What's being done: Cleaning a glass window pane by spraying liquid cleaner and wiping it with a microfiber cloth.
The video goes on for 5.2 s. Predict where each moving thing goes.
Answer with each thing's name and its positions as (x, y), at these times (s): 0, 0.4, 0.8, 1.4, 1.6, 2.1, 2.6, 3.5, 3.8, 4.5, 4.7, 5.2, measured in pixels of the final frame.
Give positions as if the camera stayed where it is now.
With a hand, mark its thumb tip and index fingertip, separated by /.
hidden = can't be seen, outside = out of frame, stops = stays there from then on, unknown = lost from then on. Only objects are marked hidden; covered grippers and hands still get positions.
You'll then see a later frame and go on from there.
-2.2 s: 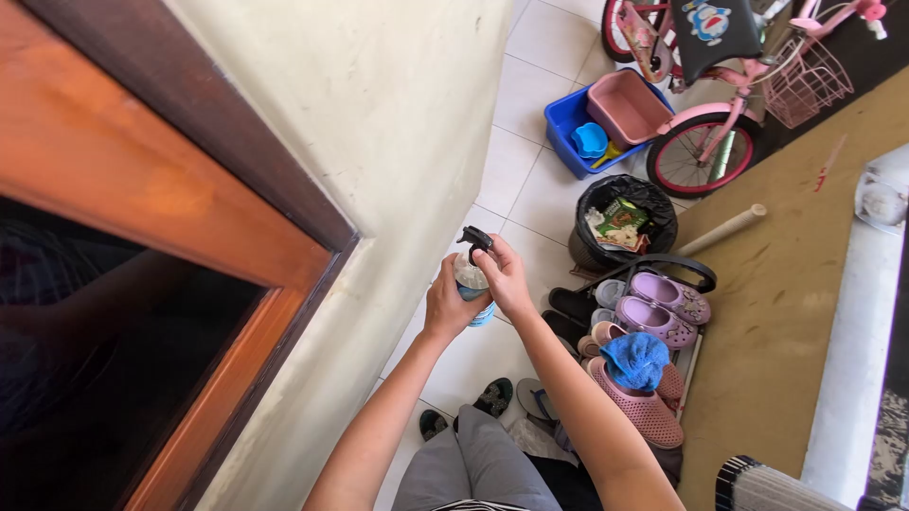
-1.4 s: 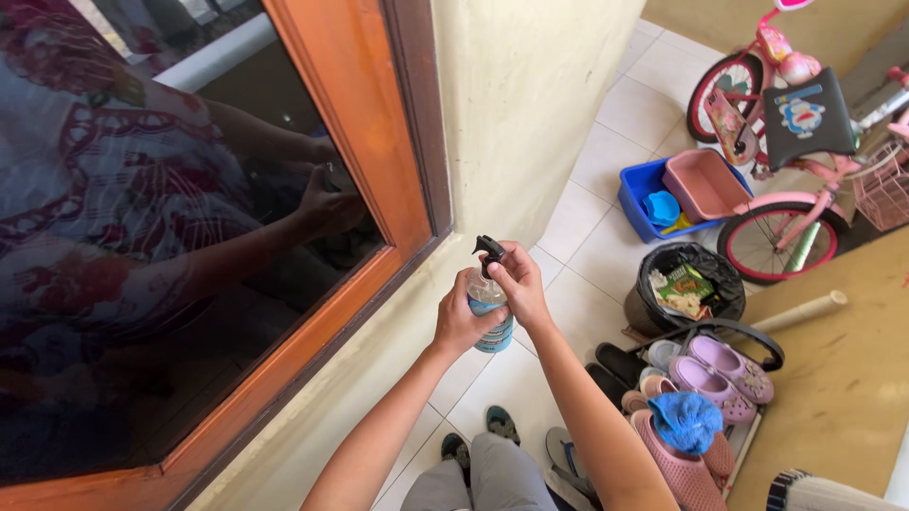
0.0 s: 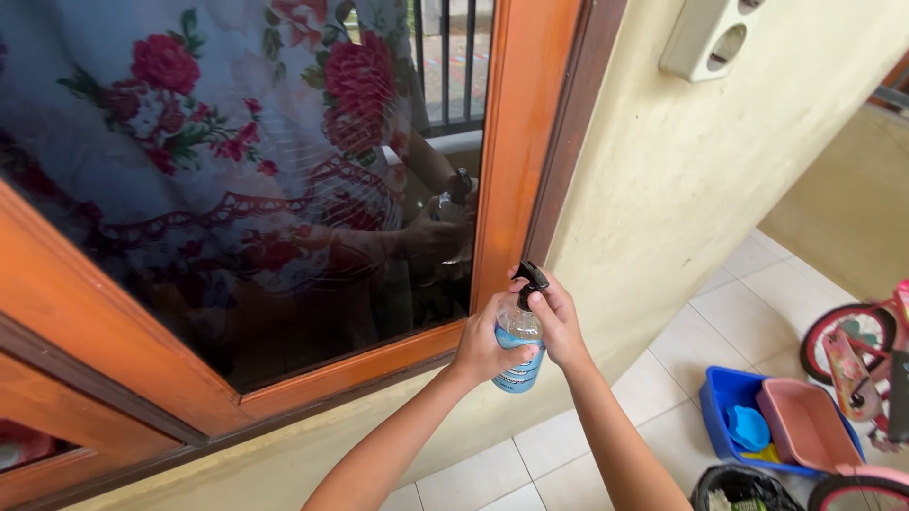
clear spray bottle with blue label and black trigger: (520, 335) (508, 309) (485, 274) (455, 221) (441, 207) (392, 144) (314, 27) outside hidden hidden hidden hidden
left hand: (538, 346)/(517, 296) (529, 321)/(503, 263) (505, 284)/(476, 222) (479, 231)/(440, 155) (464, 218)/(427, 135) (419, 162)/(377, 63) (351, 52)/outside unknown
right hand: (531, 291)/(517, 270) (518, 259)/(500, 235) (491, 213)/(469, 191) (464, 139)/(436, 114) (455, 112)/(417, 87) (406, 3)/outside outside unknown

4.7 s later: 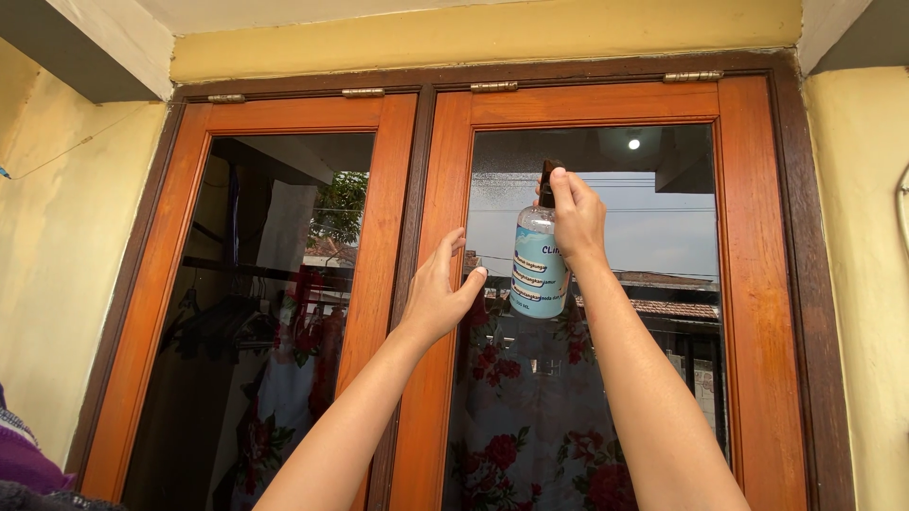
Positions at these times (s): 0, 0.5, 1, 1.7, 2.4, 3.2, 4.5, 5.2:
clear spray bottle with blue label and black trigger: (541, 248) (563, 258) (596, 264) (647, 269) (691, 274) (732, 305) (706, 358) (628, 339)
left hand: (481, 270)/(458, 231) (494, 280)/(472, 240) (516, 288)/(494, 249) (550, 297)/(528, 256) (576, 297)/(555, 257) (597, 316)/(576, 275) (564, 348)/(547, 310) (522, 329)/(510, 293)
right hand: (558, 167)/(538, 186) (573, 174)/(558, 201) (611, 180)/(596, 204) (664, 183)/(648, 204) (720, 184)/(703, 212) (750, 214)/(743, 233) (713, 271)/(697, 291) (640, 254)/(621, 269)

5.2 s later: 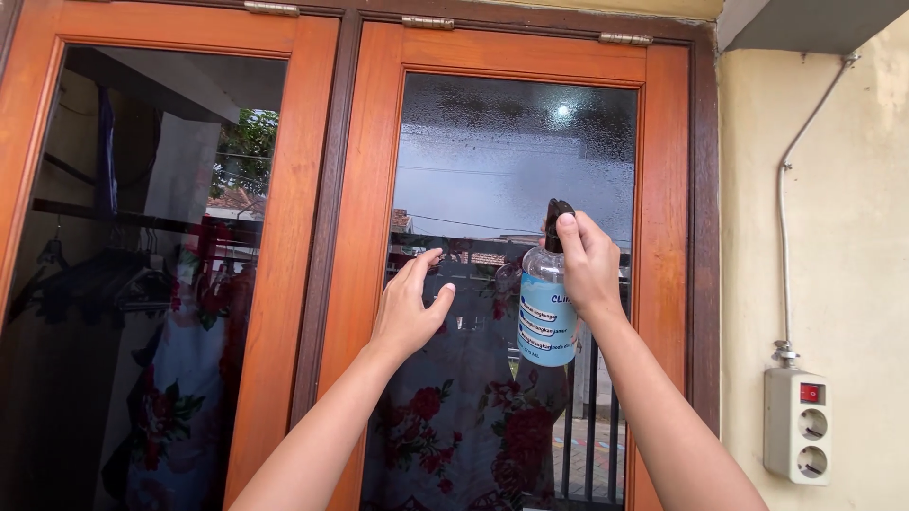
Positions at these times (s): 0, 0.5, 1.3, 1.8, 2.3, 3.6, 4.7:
clear spray bottle with blue label and black trigger: (548, 295) (506, 290) (459, 288) (459, 319) (469, 339) (556, 358) (612, 384)
left hand: (448, 286)/(437, 249) (423, 281)/(413, 244) (384, 270)/(372, 233) (390, 281)/(383, 247) (421, 301)/(422, 281) (559, 359)/(541, 305) (625, 391)/(595, 326)
right hand: (564, 213)/(546, 228) (519, 205)/(504, 219) (462, 204)/(455, 230) (456, 240)/(451, 260) (466, 262)/(463, 283) (572, 274)/(553, 282) (641, 301)/(621, 315)

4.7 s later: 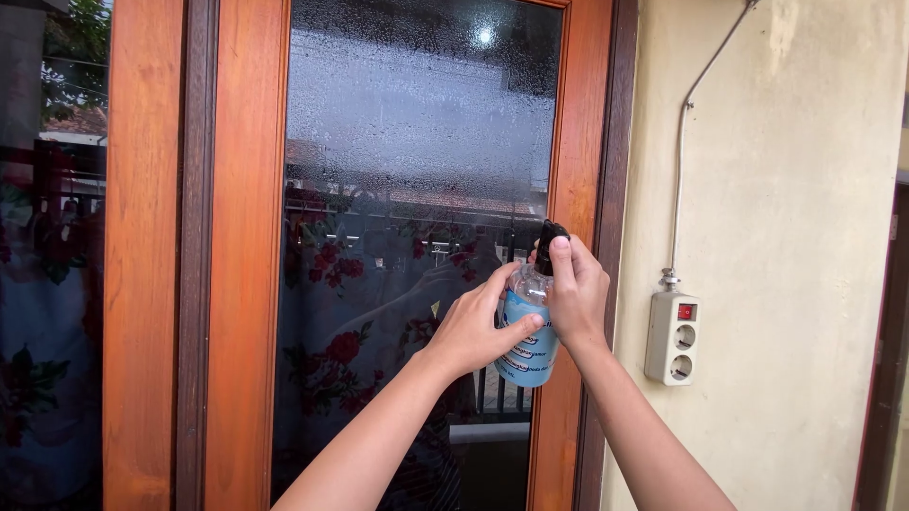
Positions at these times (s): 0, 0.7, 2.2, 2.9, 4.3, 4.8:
clear spray bottle with blue label and black trigger: (530, 315) (536, 350) (467, 340) (412, 329) (351, 353) (358, 379)
left hand: (542, 321)/(515, 260) (543, 346)/(523, 296) (472, 345)/(447, 286) (413, 336)/(389, 278) (352, 349)/(330, 298) (354, 380)/(332, 337)
right hand: (560, 234)/(540, 248) (566, 272)/(545, 284) (478, 258)/(458, 262) (416, 248)/(405, 261) (346, 269)/(339, 280) (349, 298)/(340, 310)

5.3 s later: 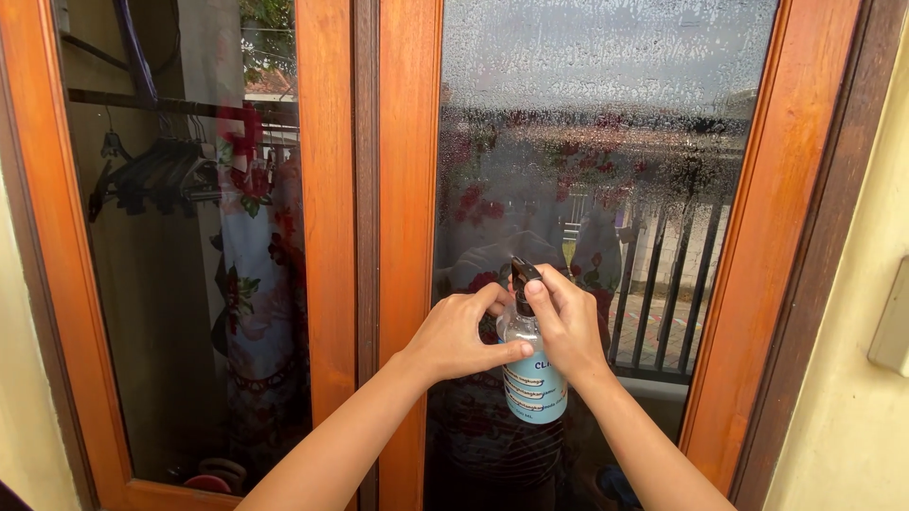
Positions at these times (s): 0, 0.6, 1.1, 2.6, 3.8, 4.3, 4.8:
clear spray bottle with blue label and black trigger: (531, 351) (575, 351) (613, 358) (709, 411) (650, 426) (610, 416) (564, 406)
left hand: (528, 354)/(507, 305) (562, 358)/(548, 296) (574, 361)/(560, 296) (642, 405)/(623, 335) (587, 399)/(567, 334) (539, 381)/(526, 326) (491, 378)/(479, 326)
right hand: (529, 280)/(518, 287) (586, 279)/(570, 286) (637, 286)/(614, 287) (743, 339)/(715, 339) (657, 358)/(638, 361) (615, 349)/(599, 352) (569, 339)/(554, 342)

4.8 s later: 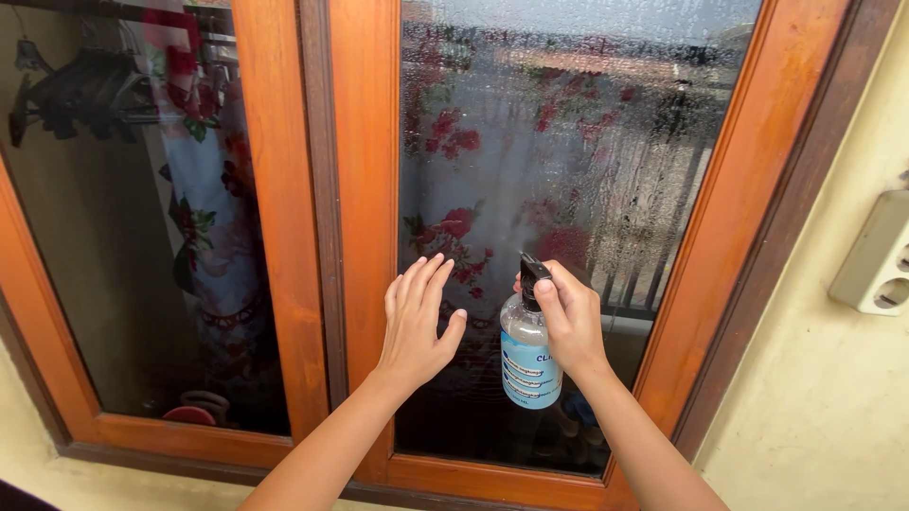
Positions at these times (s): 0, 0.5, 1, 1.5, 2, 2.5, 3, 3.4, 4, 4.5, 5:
clear spray bottle with blue label and black trigger: (530, 341) (497, 342) (484, 367) (494, 387) (518, 390) (548, 393) (586, 400) (611, 409) (628, 432) (629, 449) (606, 452)
left hand: (459, 314)/(448, 262) (439, 323)/(425, 273) (451, 357)/(452, 331) (472, 382)/(465, 350) (503, 392)/(495, 354) (537, 401)/(528, 351) (576, 417)/(568, 356) (606, 425)/(596, 362) (622, 445)/(614, 382) (629, 452)/(618, 399) (611, 438)/(608, 400)
right hand: (538, 276)/(523, 278) (502, 278)/(487, 274) (476, 306)/(468, 306) (483, 327)/(472, 322) (520, 327)/(508, 320) (560, 330)/(544, 322) (600, 338)/(584, 330) (646, 345)/(622, 338) (669, 371)/(642, 363) (664, 388)/(639, 381) (636, 397)/(617, 388)

